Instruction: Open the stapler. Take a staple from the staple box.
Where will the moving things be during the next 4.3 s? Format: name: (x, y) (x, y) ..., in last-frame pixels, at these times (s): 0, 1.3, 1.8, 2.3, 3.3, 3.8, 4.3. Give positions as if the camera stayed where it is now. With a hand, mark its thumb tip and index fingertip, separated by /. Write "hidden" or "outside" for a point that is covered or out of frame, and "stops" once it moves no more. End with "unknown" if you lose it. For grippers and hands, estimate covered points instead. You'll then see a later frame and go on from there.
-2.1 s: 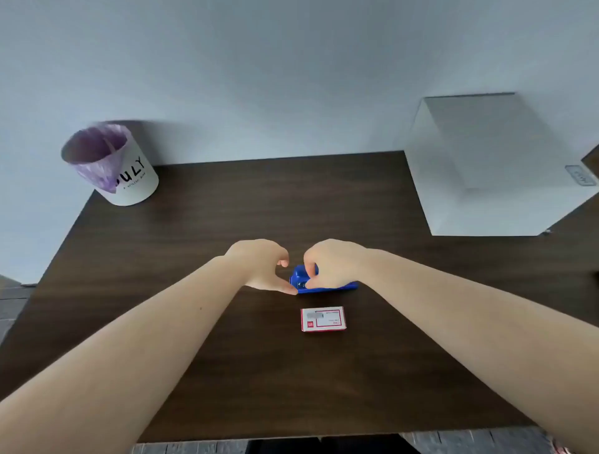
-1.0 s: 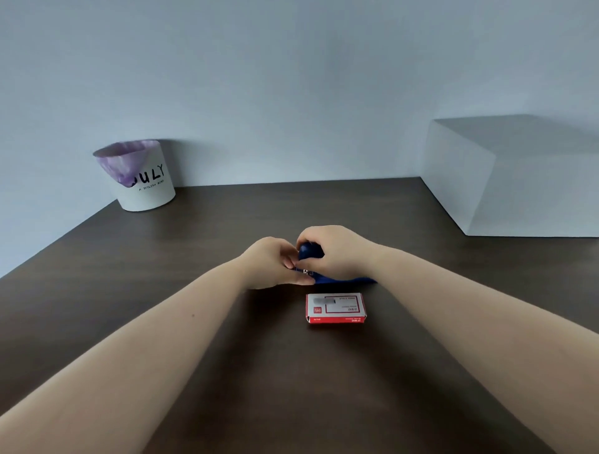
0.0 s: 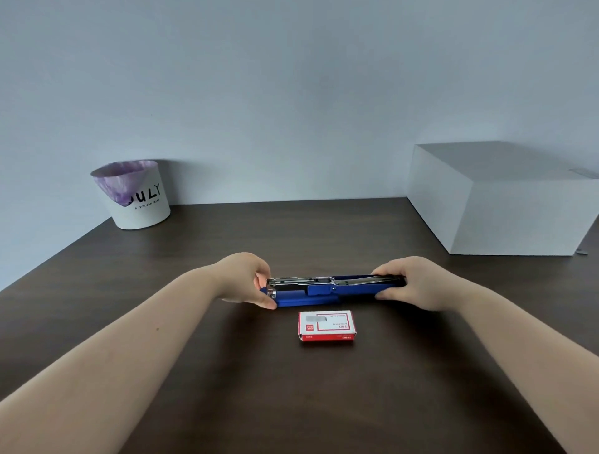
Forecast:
red and white staple box: (327, 326) (325, 316) (313, 308) (306, 313) (324, 293) (336, 288) (330, 281)
left hand: (278, 304)/(269, 286) (320, 336)/(319, 298) (303, 330)/(306, 301) (293, 331)/(298, 309) (319, 308)/(322, 282) (336, 298)/(341, 274) (327, 288)/(323, 274)
right hand: (376, 296)/(367, 282) (334, 304)/(326, 304) (339, 305)/(325, 289) (329, 322)/(323, 299) (348, 298)/(326, 297) (348, 283)/(325, 296) (343, 285)/(321, 300)

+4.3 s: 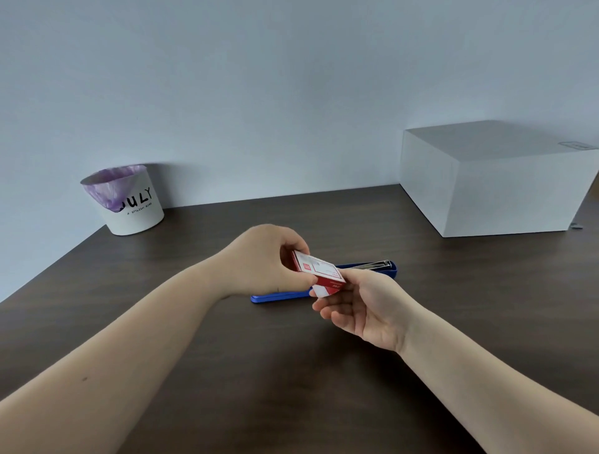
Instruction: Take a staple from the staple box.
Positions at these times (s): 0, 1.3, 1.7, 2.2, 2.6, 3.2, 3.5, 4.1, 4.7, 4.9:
red and white staple box: (318, 271) (296, 289) (303, 286) (300, 284) (296, 280) (296, 294) (295, 302) (295, 305) stops
silver strip of staples: hidden (313, 276) (313, 265) (346, 263) (346, 287) (343, 298) (341, 304) hidden hidden hidden
left hand: (314, 278)/(311, 264) (321, 309)/(322, 270) (323, 282)/(328, 285) (314, 283)/(321, 266) (302, 266)/(305, 274) (318, 314)/(306, 299) (315, 327)/(296, 311) (315, 329)/(301, 295) (315, 329)/(299, 301) (316, 331)/(298, 301)
right hand: (332, 274)/(311, 291) (325, 260)/(336, 287) (321, 256)/(321, 278) (349, 254)/(343, 261) (345, 288)/(327, 282) (319, 281)/(310, 287) (305, 288)/(302, 296) (308, 291)/(317, 305) (310, 296)/(310, 303) (310, 294)/(309, 300)

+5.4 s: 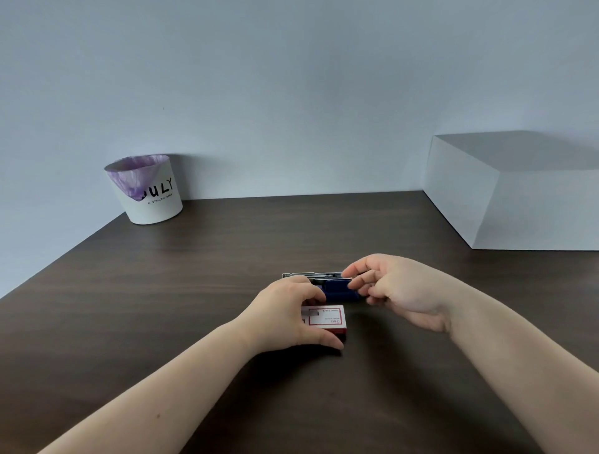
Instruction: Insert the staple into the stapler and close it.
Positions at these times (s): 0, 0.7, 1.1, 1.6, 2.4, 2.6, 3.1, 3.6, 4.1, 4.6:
blue stapler: (335, 287) (335, 287) (335, 287) (335, 287) (289, 287) (289, 288) (288, 288) (288, 286) (303, 285) (327, 294)
left hand: (345, 343)/(332, 296) (326, 320)/(311, 296) (300, 280)/(289, 288) (280, 285)/(273, 276) (288, 299)/(284, 283) stops
right hand: (378, 296)/(343, 281) (377, 291)/(345, 280) (346, 254)/(339, 262) (315, 254)/(311, 255) (295, 274)/(284, 270) (296, 273)/(286, 268) (301, 280)/(286, 277) (299, 278)/(308, 280) (327, 270)/(328, 263) (393, 280)/(391, 266)

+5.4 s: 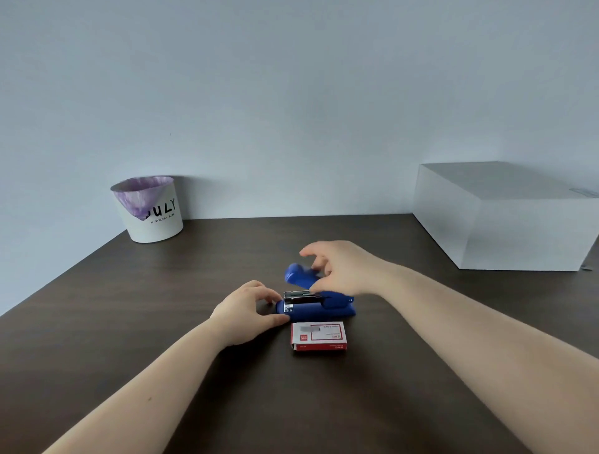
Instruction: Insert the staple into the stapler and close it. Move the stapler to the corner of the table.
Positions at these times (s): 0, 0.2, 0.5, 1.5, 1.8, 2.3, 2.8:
blue stapler: (318, 301) (313, 303) (312, 301) (377, 235) (398, 218) (407, 201) (406, 202)
left hand: (289, 315)/(285, 298) (288, 315)/(283, 300) (282, 301)/(279, 292) (314, 245)/(304, 254) (327, 236)/(317, 246) (334, 231)/(324, 241) (333, 234)/(324, 241)
right hand: (312, 289)/(299, 256) (306, 294)/(295, 278) (313, 298)/(309, 287) (386, 230)/(388, 232) (405, 222)/(406, 218) (415, 214)/(415, 207) (412, 213)/(414, 201)

